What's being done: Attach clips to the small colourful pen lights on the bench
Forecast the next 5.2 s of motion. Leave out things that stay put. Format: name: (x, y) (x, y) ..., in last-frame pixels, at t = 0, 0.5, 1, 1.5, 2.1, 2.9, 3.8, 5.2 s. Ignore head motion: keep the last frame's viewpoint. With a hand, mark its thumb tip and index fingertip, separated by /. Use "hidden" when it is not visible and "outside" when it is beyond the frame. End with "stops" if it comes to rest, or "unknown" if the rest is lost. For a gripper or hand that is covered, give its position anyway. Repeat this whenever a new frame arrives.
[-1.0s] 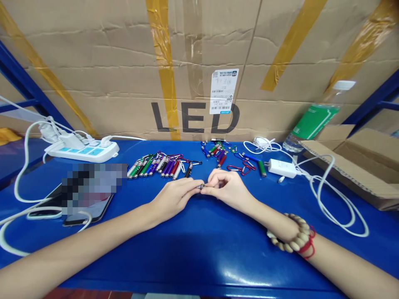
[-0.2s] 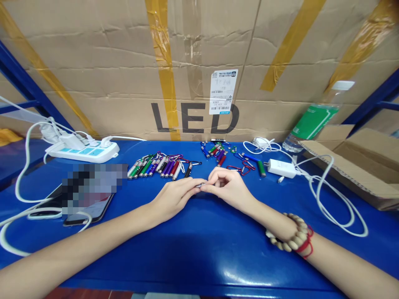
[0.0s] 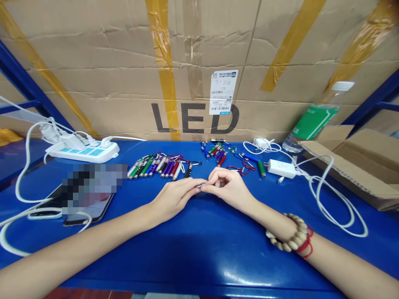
blue pen light with silver end: (198, 186) (198, 184) (198, 183) (195, 182) (198, 188) (198, 192) (195, 188) (201, 196)
left hand: (198, 189)/(207, 183) (197, 187)/(207, 176) (195, 185)/(205, 176) (195, 184)/(202, 181) (196, 189)/(200, 189) (198, 195)/(196, 197) (199, 192)/(199, 190) (201, 197)/(207, 197)
right hand: (200, 189)/(211, 188) (202, 182)/(205, 185) (203, 183)/(207, 188) (201, 183)/(204, 183) (204, 189)/(202, 192) (198, 194)/(211, 198) (198, 191)/(205, 193) (202, 206)/(213, 190)

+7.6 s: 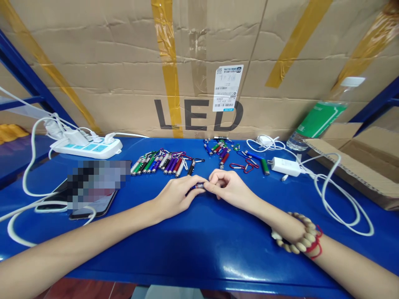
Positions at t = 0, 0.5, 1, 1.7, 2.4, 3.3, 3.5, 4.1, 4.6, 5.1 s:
left hand: (203, 189)/(207, 185) (200, 185)/(205, 183) (200, 184)/(208, 179) (200, 184)/(206, 177) (200, 184)/(205, 184) (201, 185)/(207, 183) (202, 189)/(208, 191) (202, 192)/(206, 195) (201, 189)/(205, 188) (202, 189)/(205, 188)
right hand: (201, 186)/(214, 190) (202, 184)/(209, 184) (205, 185)/(204, 181) (207, 184)/(208, 182) (205, 184)/(208, 180) (208, 184)/(207, 182) (208, 188)/(208, 190) (203, 195)/(214, 197) (201, 192)/(215, 194) (202, 192)/(213, 192)

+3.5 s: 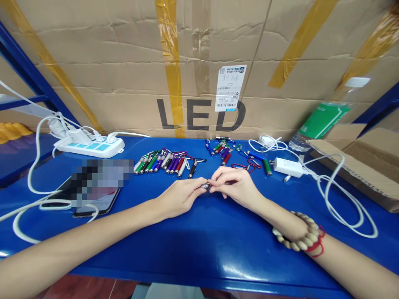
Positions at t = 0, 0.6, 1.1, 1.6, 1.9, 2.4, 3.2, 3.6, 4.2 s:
left hand: (205, 188)/(210, 191) (204, 192)/(208, 195) (203, 189)/(208, 188) (204, 188)/(207, 188) (205, 190)/(208, 188) (205, 188)/(210, 187) (204, 184)/(209, 174) (201, 183)/(208, 179) (204, 188)/(208, 189)
right hand: (210, 188)/(210, 190) (205, 195)/(216, 197) (203, 192)/(218, 194) (204, 191)/(215, 191) (208, 197)/(216, 192) (209, 195)/(216, 191) (210, 181)/(208, 178) (209, 186)/(208, 185) (208, 189)/(208, 188)

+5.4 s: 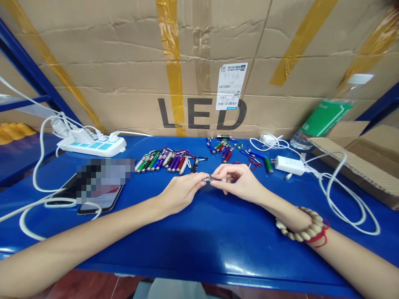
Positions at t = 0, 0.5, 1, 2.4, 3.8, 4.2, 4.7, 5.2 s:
right hand: (212, 184)/(217, 183) (210, 190)/(217, 191) (206, 192)/(218, 194) (210, 186)/(212, 187) (204, 186)/(217, 190) (203, 185)/(217, 187) (203, 183)/(217, 185) (203, 185)/(217, 188)

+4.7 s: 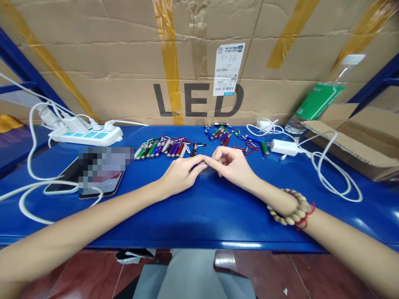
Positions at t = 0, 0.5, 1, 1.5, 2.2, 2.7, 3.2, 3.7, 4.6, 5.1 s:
blue pen light with silver end: (202, 162) (203, 165) (204, 162) (204, 158) (204, 162) (205, 163) (207, 164) (208, 168) (202, 167) (203, 166)
left hand: (206, 165)/(210, 164) (206, 168)/(208, 169) (207, 165)/(212, 161) (204, 160)/(208, 157) (204, 163)/(207, 168) (205, 166)/(210, 167) (205, 166)/(205, 173) (205, 169)/(206, 175) (206, 170)/(209, 170) (205, 168)/(213, 164)
right hand: (204, 162)/(217, 165) (204, 165)/(216, 168) (205, 163)/(216, 167) (208, 160)/(210, 160) (210, 163)/(205, 164) (212, 164)/(207, 165) (210, 165)/(209, 166) (209, 172)/(211, 174) (203, 168)/(214, 171) (205, 164)/(216, 170)

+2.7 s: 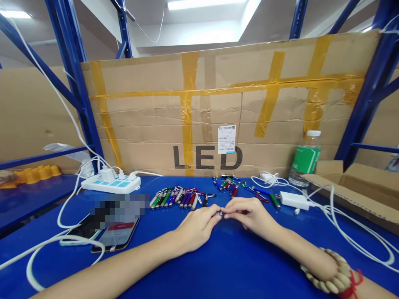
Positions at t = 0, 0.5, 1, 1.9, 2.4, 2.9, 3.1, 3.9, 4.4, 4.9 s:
left hand: (220, 216)/(224, 218) (219, 216)/(220, 225) (220, 221)/(220, 228) (220, 221)/(224, 222) (220, 219)/(227, 215) (221, 220)/(225, 215) (221, 219)/(225, 216) (219, 215)/(221, 205) (219, 215)/(222, 204) (220, 215)/(224, 212)
right hand: (226, 214)/(222, 216) (225, 215)/(223, 217) (225, 222)/(226, 226) (218, 218)/(229, 224) (219, 214)/(230, 222) (220, 212)/(230, 221) (220, 213)/(229, 221) (223, 207)/(225, 211) (223, 209)/(222, 208) (223, 213)/(221, 209)

